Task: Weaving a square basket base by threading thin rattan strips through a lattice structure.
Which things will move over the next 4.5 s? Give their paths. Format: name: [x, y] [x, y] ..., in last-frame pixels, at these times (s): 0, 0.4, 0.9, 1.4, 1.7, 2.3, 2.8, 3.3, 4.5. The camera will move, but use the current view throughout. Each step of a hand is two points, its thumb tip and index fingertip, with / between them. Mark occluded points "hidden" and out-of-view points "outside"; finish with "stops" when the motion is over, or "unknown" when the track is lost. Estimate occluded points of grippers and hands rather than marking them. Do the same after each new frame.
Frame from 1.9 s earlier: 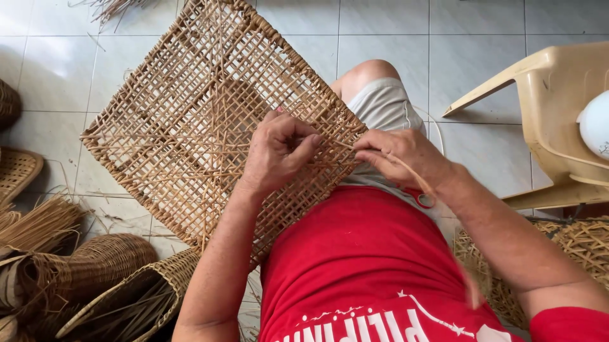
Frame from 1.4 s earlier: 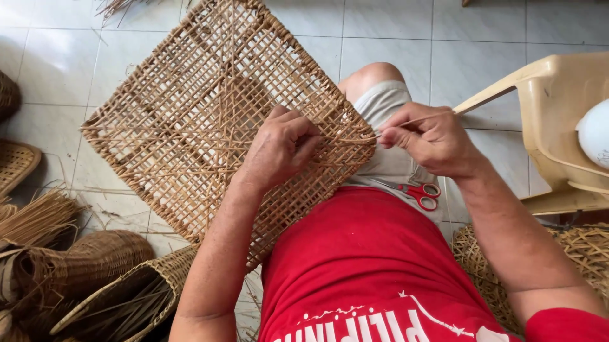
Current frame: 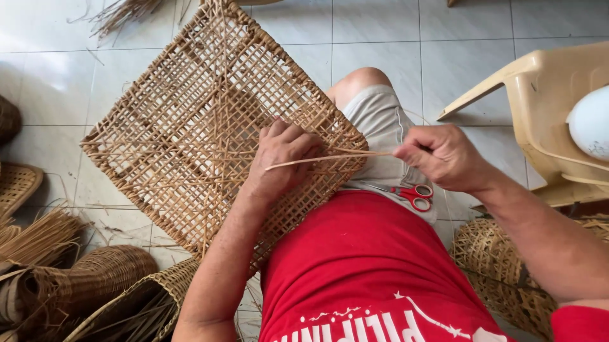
square woven rattan basket base: [223, 143] [230, 140] [228, 138] [227, 139] [230, 141] [224, 143] [231, 131] [238, 137] [241, 134]
thin rattan strip: [366, 154] [392, 151] [463, 139] [436, 141] [463, 142] [451, 112] [498, 94] [473, 113] [288, 172]
left hand: [323, 150]/[319, 147] [315, 150]/[320, 144] [313, 150]/[313, 144] [318, 148]/[314, 144] [321, 148]/[316, 145] [323, 147]/[316, 142] [353, 143]/[354, 132] [372, 152]/[380, 134] [311, 170]/[312, 162]
right hand: [399, 149]/[419, 165] [425, 148]/[442, 159] [456, 129]/[447, 111] [375, 137]/[383, 153] [380, 140]/[384, 157] [400, 122]/[400, 140] [500, 87]/[489, 107] [494, 100]/[481, 88] [384, 123]/[365, 116]

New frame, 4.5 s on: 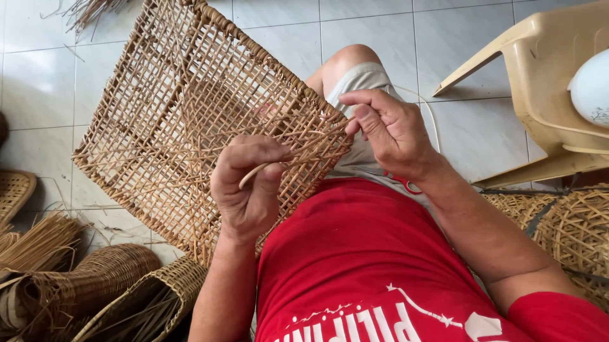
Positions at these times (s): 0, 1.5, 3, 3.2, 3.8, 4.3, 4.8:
thin rattan strip: [255, 171] [206, 173] [283, 237] [285, 238] [223, 209] [217, 210] [227, 217]
left hand: [279, 166]/[280, 157] [280, 140]/[274, 131] [261, 145]/[271, 134] [278, 141]/[280, 133] [284, 134]/[283, 125] [283, 140]/[283, 132] [289, 142]/[292, 135]
right hand: [357, 107]/[338, 101] [325, 188]/[306, 155] [327, 193]/[315, 161] [326, 194]/[314, 162] [321, 193]/[307, 168] stops

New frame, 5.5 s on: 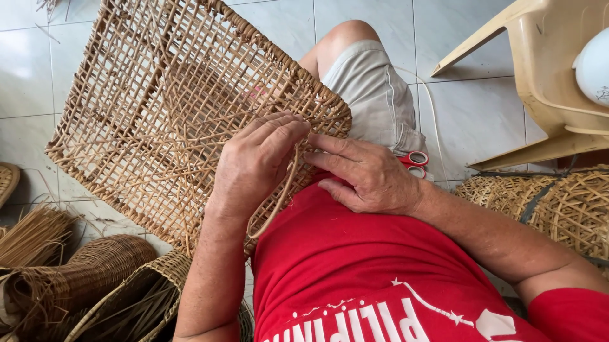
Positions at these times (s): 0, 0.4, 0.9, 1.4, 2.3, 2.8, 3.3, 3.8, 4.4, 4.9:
square woven rattan basket base: [188, 125] [195, 121] [194, 119] [188, 120] [185, 122] [188, 118] [179, 129] [174, 120] [193, 112] [191, 113]
thin rattan strip: [257, 234] [276, 239] [251, 215] [360, 189] [279, 201] [287, 211] [294, 244] [423, 198] [383, 109] [333, 169]
left hand: [300, 133]/[305, 128] [309, 135]/[314, 130] [288, 128]/[293, 122] [301, 127]/[306, 119] [301, 125]/[304, 124] [284, 122]/[284, 116] [297, 140]/[294, 135] [365, 106]/[391, 73] [327, 153]/[306, 149] [354, 142]/[353, 121]
right hand: [322, 182]/[310, 159] [322, 181]/[311, 160] [342, 159]/[327, 145] [353, 122]/[345, 113] [335, 153]/[314, 136] [353, 119]/[335, 111] [327, 121]/[310, 123] [460, 81]/[452, 77] [447, 81]/[456, 89] [345, 123]/[367, 131]

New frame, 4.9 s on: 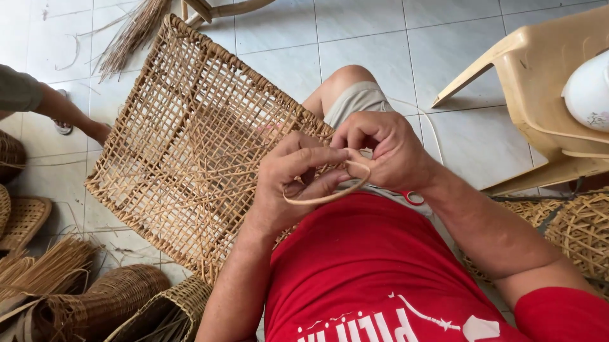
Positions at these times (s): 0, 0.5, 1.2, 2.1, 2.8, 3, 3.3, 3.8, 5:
square woven rattan basket base: [206, 155] [208, 156] [199, 161] [203, 159] [211, 152] [213, 151] [214, 149] [214, 147] [219, 146]
thin rattan strip: [328, 198] [210, 174] [212, 188] [261, 239] [228, 257] [229, 267] [242, 278] [260, 256] [264, 239]
left hand: [344, 174]/[342, 156] [301, 156]/[293, 149] [301, 165]/[290, 157] [303, 189]/[300, 182] [297, 194]/[286, 189] [295, 209]/[283, 201] [190, 224]/[275, 161] [301, 166]/[306, 155] [309, 161]/[321, 150]
right hand: [338, 157]/[358, 163] [319, 156]/[321, 146] [320, 185]/[315, 169] [310, 191]/[314, 182] [316, 211]/[302, 173] [314, 212]/[301, 170] [320, 214]/[308, 170] [315, 215]/[302, 173] [313, 220]/[301, 181]

